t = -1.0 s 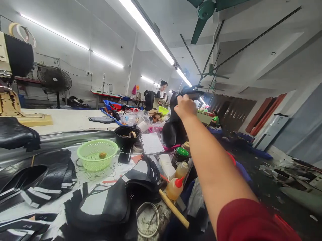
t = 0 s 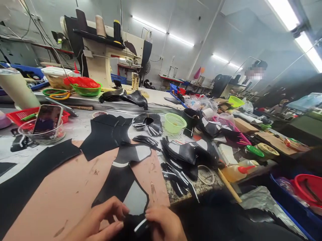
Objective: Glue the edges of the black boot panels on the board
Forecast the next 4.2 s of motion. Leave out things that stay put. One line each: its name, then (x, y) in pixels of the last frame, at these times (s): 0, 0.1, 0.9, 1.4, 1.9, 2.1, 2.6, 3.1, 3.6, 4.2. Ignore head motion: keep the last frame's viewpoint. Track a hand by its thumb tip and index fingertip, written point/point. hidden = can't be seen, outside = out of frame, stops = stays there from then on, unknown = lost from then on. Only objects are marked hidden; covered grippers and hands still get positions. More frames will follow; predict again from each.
black boot panel with grey patches: (126, 184) (125, 184) (126, 214) (121, 209) (121, 213) (119, 213) (119, 211) (114, 189) (119, 189) (121, 196)
left hand: (125, 222)/(122, 225) (119, 204)/(121, 199) outside/(120, 224) (99, 222)/(115, 208) (99, 226)/(114, 210) (100, 226)/(114, 211) (99, 221)/(113, 210) (106, 194)/(109, 206) (109, 208)/(115, 216) (112, 210)/(110, 213)
right hand: (155, 220)/(146, 219) (159, 218)/(152, 217) (129, 188)/(132, 190) (117, 181)/(120, 183) (114, 191)/(118, 194) (114, 190)/(119, 193) (115, 187)/(115, 192) (106, 205)/(102, 197) (113, 202)/(113, 213) (171, 195)/(171, 205)

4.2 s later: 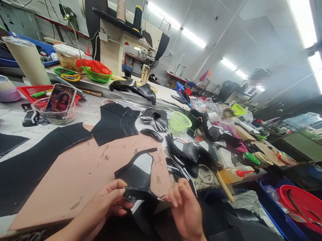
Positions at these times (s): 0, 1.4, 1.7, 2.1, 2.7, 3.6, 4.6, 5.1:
black boot panel with grey patches: (136, 179) (136, 195) (132, 197) (130, 199) (131, 199) (137, 195) (145, 190) (147, 187)
left hand: (131, 190)/(124, 193) (115, 214)/(129, 201) (117, 201)/(125, 190) (118, 198)/(126, 191) (122, 200)/(127, 191) (128, 194)/(132, 185) unknown
right hand: (183, 184)/(180, 192) (152, 173)/(150, 170) (129, 170)/(131, 174) (131, 175)/(134, 180) (131, 176)/(135, 180) (140, 177)/(144, 178) (153, 174)/(157, 176) (158, 176)/(161, 174)

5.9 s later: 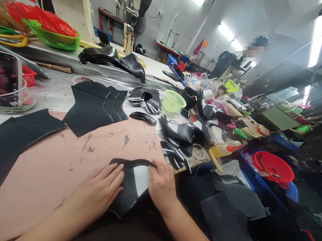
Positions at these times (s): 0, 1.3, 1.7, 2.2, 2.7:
black boot panel with grey patches: (131, 184) (119, 185) (133, 196) (123, 195) (115, 175)
left hand: (119, 183)/(123, 175) (100, 164)/(109, 154) (117, 200)/(121, 176) (106, 205)/(113, 173) (81, 202)/(98, 167)
right hand: (154, 173)/(145, 167) (131, 190)/(122, 173) (147, 180)/(120, 177) unknown

